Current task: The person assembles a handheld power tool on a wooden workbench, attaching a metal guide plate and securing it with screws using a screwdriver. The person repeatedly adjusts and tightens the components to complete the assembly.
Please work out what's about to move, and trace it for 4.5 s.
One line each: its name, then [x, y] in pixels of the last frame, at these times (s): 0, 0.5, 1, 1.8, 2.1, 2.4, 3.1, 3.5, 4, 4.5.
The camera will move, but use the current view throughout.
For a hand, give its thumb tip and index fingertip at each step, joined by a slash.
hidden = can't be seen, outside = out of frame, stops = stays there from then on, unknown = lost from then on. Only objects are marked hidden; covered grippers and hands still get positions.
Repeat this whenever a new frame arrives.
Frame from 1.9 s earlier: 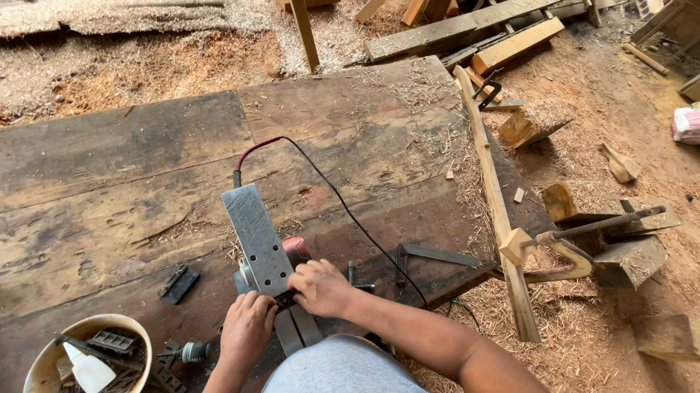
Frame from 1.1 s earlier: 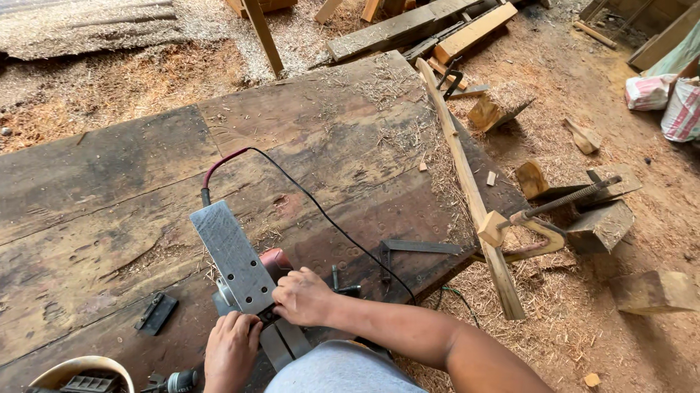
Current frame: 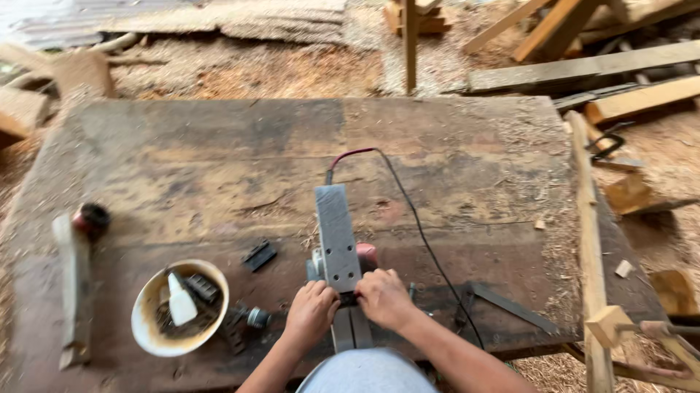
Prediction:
small black T-handle socket wrench: [412, 291] hidden hidden hidden hidden hidden [403, 307] [403, 309] [403, 311] [416, 310]
planer cutter drum with bolted blade plate: [348, 298] [345, 302] [348, 306] [341, 308] stops
left hand: [339, 303]/[335, 299] [334, 306]/[332, 304] [339, 312]/[336, 309] [318, 316]/[314, 289] [317, 316]/[314, 290] [317, 317]/[314, 291] [314, 314]/[312, 293] [323, 316]/[311, 296] stops
right hand: [356, 298]/[360, 293] [355, 301]/[357, 297] [357, 306]/[363, 302] [356, 309]/[360, 305] [356, 309]/[360, 305] [355, 307]/[359, 306] [405, 327]/[403, 305] [404, 324]/[402, 305] [404, 325]/[401, 307] [409, 313]/[412, 306]

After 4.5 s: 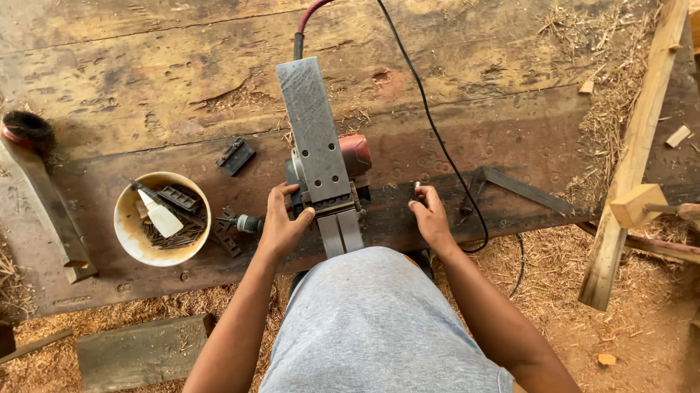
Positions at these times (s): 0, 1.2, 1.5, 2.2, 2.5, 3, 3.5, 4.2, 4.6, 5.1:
small black T-handle socket wrench: [419, 194] [342, 206] [378, 174] [379, 207] [374, 210] [377, 212] [393, 209] stops
left hand: [311, 212]/[293, 187] [322, 208]/[284, 176] [317, 208]/[285, 177] [301, 208]/[288, 183] [304, 209]/[289, 183] [305, 213]/[291, 184] [300, 210]/[289, 186] stops
right hand: [410, 199]/[414, 191] [338, 214]/[332, 202] [369, 182]/[362, 170] [367, 215]/[361, 194] [364, 219]/[358, 192] [368, 219]/[360, 196] [383, 212]/[382, 198] stops

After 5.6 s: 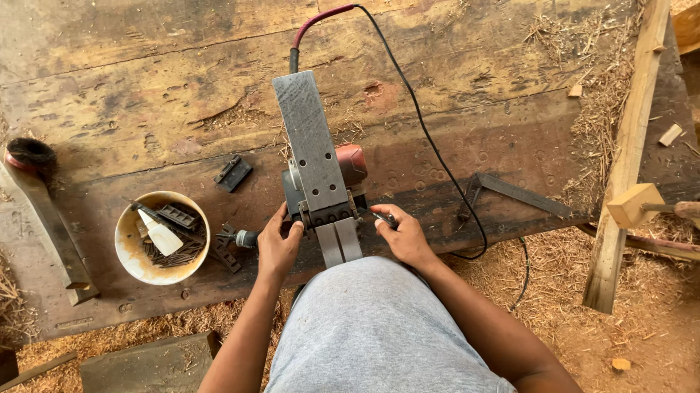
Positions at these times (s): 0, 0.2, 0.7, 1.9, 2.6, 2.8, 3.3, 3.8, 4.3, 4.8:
small black T-handle socket wrench: [386, 219] [389, 218] [387, 220] [386, 220] [386, 221] [386, 221] [387, 222] [389, 221] [370, 220] [339, 225]
left hand: [298, 219]/[284, 201] [294, 218]/[284, 204] [295, 218]/[284, 206] [297, 217]/[289, 201] [304, 221]/[287, 195] [308, 220]/[282, 188] [311, 223]/[286, 184] [315, 223]/[295, 188] [323, 222]/[293, 188] [321, 221]/[289, 188]
right hand: [377, 222]/[373, 208] [379, 220]/[375, 207] [378, 221]/[375, 208] [377, 225]/[374, 212] [378, 226]/[376, 214] [380, 227]/[376, 215] [379, 227]/[377, 215] [380, 227]/[377, 215] [364, 220]/[362, 207] [331, 226]/[326, 215]

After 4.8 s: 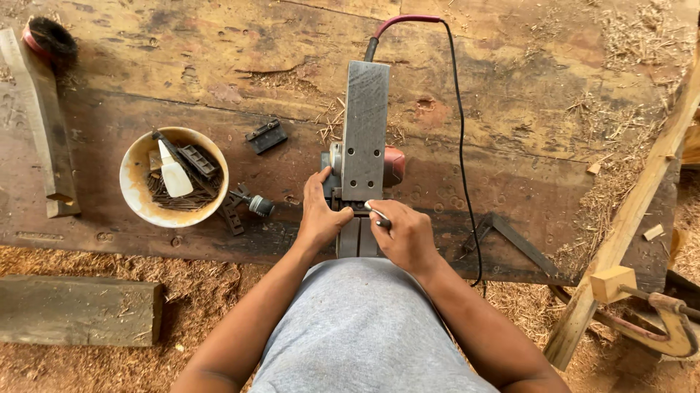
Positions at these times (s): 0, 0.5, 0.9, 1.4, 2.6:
small black T-handle socket wrench: [380, 215] [386, 212] [408, 220] [412, 217] [400, 213]
planer cutter drum with bolted blade plate: [355, 207] [360, 204] [365, 199] [366, 199] [375, 205]
left hand: [347, 207]/[324, 166] [351, 209]/[327, 164] [355, 209]/[321, 161] [358, 206]/[323, 159] [374, 211]/[337, 163]
right hand: [371, 214]/[370, 201] [377, 210]/[377, 199] [399, 219]/[402, 205] [404, 216]/[406, 202] [393, 209]/[393, 206]

